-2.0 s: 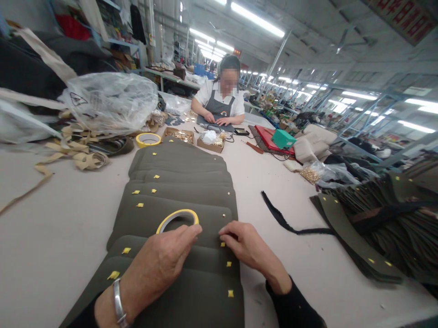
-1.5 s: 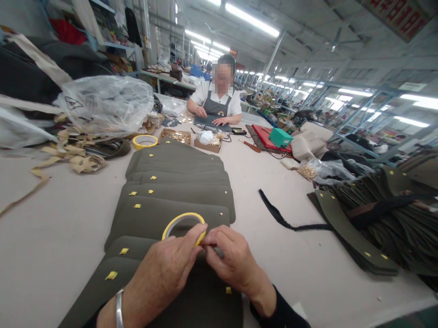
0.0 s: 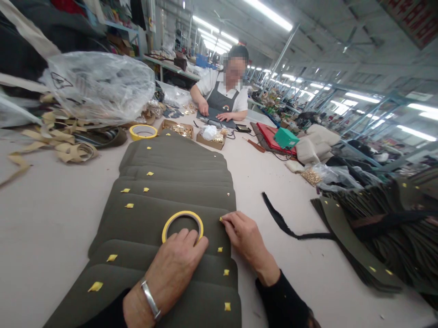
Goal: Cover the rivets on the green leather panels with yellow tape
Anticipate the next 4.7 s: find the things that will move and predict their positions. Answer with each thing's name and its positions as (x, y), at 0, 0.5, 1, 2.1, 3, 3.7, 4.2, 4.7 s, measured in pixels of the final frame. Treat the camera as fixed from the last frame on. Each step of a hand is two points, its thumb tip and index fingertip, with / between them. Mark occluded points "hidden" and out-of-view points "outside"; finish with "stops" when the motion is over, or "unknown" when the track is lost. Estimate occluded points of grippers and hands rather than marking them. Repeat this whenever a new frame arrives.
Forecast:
yellow tape roll: (183, 231) (177, 238) (195, 238) (195, 220) (191, 218) (204, 224) (203, 229) (206, 216)
green leather panel: (162, 223) (160, 231) (161, 243) (154, 236) (135, 255) stops
green leather panel: (170, 199) (170, 199) (170, 199) (170, 199) (167, 208) (172, 213) stops
left hand: (193, 248)/(199, 252) (194, 247)/(200, 249) (210, 252)/(221, 226) (208, 238)/(212, 239) (206, 227)/(209, 230) (218, 237)/(228, 215) (218, 236)/(221, 240) (219, 233)/(221, 238)
right hand: (226, 221)/(221, 222) (222, 229)/(220, 233) (222, 249)/(214, 245) (234, 220)/(233, 226) (231, 223)/(227, 224) (229, 236)/(218, 236) (230, 237)/(224, 242) (235, 212)/(235, 218)

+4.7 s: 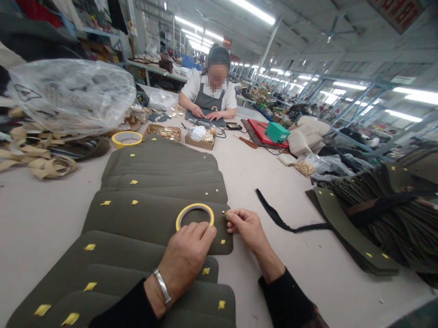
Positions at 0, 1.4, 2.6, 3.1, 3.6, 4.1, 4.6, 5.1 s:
yellow tape roll: (195, 220) (176, 235) (169, 224) (170, 208) (173, 214) (168, 214) (76, 232) outside
green leather panel: (120, 266) (113, 272) (102, 282) (102, 282) (102, 282) (102, 282) hidden hidden
green leather panel: (157, 221) (156, 230) (148, 230) (148, 230) (128, 236) (128, 236) hidden hidden
green leather panel: (166, 200) (166, 200) (166, 200) (166, 200) (162, 228) (161, 232) stops
stack of green leather panels: (133, 308) (133, 308) (133, 308) (133, 308) (133, 308) (133, 308) (133, 308) outside
left hand: (210, 237)/(212, 242) (200, 240)/(200, 243) (187, 237)/(191, 244) (184, 220)/(188, 224) (184, 226)/(190, 230) (179, 230)/(186, 232) (107, 240)/(115, 231) (43, 309)/(25, 277)
right hand: (226, 213)/(227, 219) (223, 222)/(221, 225) (202, 230)/(198, 235) (205, 209)/(206, 213) (205, 227)/(204, 231) (205, 226)/(202, 217) (203, 230)/(200, 232) outside/(148, 270)

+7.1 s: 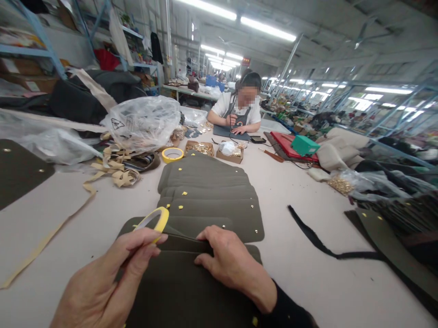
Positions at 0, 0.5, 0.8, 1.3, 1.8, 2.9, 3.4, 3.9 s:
yellow tape roll: (151, 226) (190, 244) (199, 250) (197, 244) (191, 237) (184, 232) (214, 238) (232, 234)
stack of green leather panels: (185, 278) (174, 282) (174, 282) (174, 282) (174, 282) (168, 283) (183, 278) (183, 278)
left hand: (156, 254)/(161, 237) (203, 264)/(206, 231) (214, 273)/(220, 243) (215, 263)/(221, 270) (205, 255)/(210, 257) (205, 234)/(207, 234) (232, 252)/(236, 228) (247, 252)/(250, 232)
right hand: (200, 266)/(199, 247) (232, 253)/(222, 245) (228, 267)/(217, 270) (227, 252)/(225, 259) (223, 229)/(221, 236) (225, 236)/(223, 238) (242, 250)/(234, 245) (256, 249)/(251, 253)

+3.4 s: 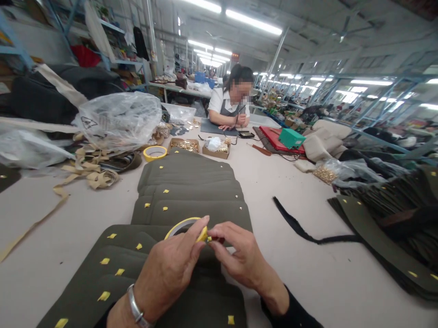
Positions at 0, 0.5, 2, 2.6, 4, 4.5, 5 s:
yellow tape roll: (185, 233) (206, 228) (197, 219) (207, 226) (218, 215) (213, 214) (202, 217)
stack of green leather panels: (147, 282) (147, 282) (151, 271) (149, 284) (161, 257) stops
left hand: (204, 245)/(209, 221) (221, 244)/(225, 224) (212, 225)/(214, 226) (222, 235)/(227, 235) (230, 228)/(233, 233) (221, 230)/(227, 233) (215, 225)/(219, 227)
right hand: (216, 243)/(207, 239) (232, 241)/(226, 245) (247, 232)/(246, 225) (244, 235)/(241, 234) (245, 212)/(245, 217) (240, 209)/(238, 214) (240, 211)/(237, 213)

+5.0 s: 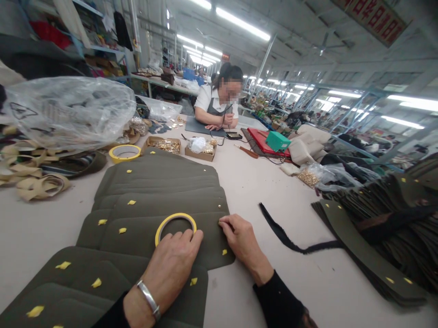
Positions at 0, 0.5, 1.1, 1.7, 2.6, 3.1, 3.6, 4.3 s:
yellow tape roll: (176, 232) (168, 241) (187, 244) (188, 242) (179, 232) (177, 230) (178, 228) (191, 239)
green leather panel: (156, 239) (155, 244) (148, 247) stops
left hand: (191, 243)/(197, 244) (192, 244)/(194, 249) (208, 260)/(217, 235) (207, 261)/(212, 254) (192, 250)/(196, 253) (193, 243)/(195, 249) (191, 244)/(198, 244) (206, 255)/(213, 246)
right hand: (223, 222)/(219, 225) (230, 224)/(226, 219) (228, 253)/(221, 246) (221, 257)/(212, 262) (221, 242)/(217, 248) (224, 245)/(219, 249) (219, 249)/(214, 253) (218, 254)/(209, 259)

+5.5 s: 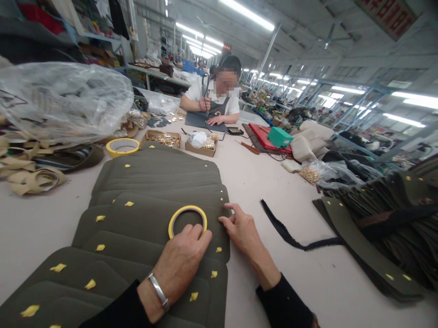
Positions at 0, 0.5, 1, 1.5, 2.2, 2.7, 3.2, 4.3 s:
yellow tape roll: (188, 224) (185, 228) (186, 230) (199, 226) (205, 218) (202, 210) (193, 213) (195, 207)
left hand: (197, 242)/(204, 246) (195, 242)/(203, 247) (193, 246)/(203, 249) (215, 239)/(223, 213) (218, 225)/(223, 229) (215, 228)/(220, 230) (201, 231)/(210, 233) (209, 222)/(216, 218)
right hand: (224, 217)/(223, 211) (222, 220)/(220, 224) (224, 220)/(219, 216) (228, 231)/(222, 225) (230, 227)/(224, 230) (231, 218)/(230, 224) (227, 228)/(223, 233) (226, 239)/(221, 245)

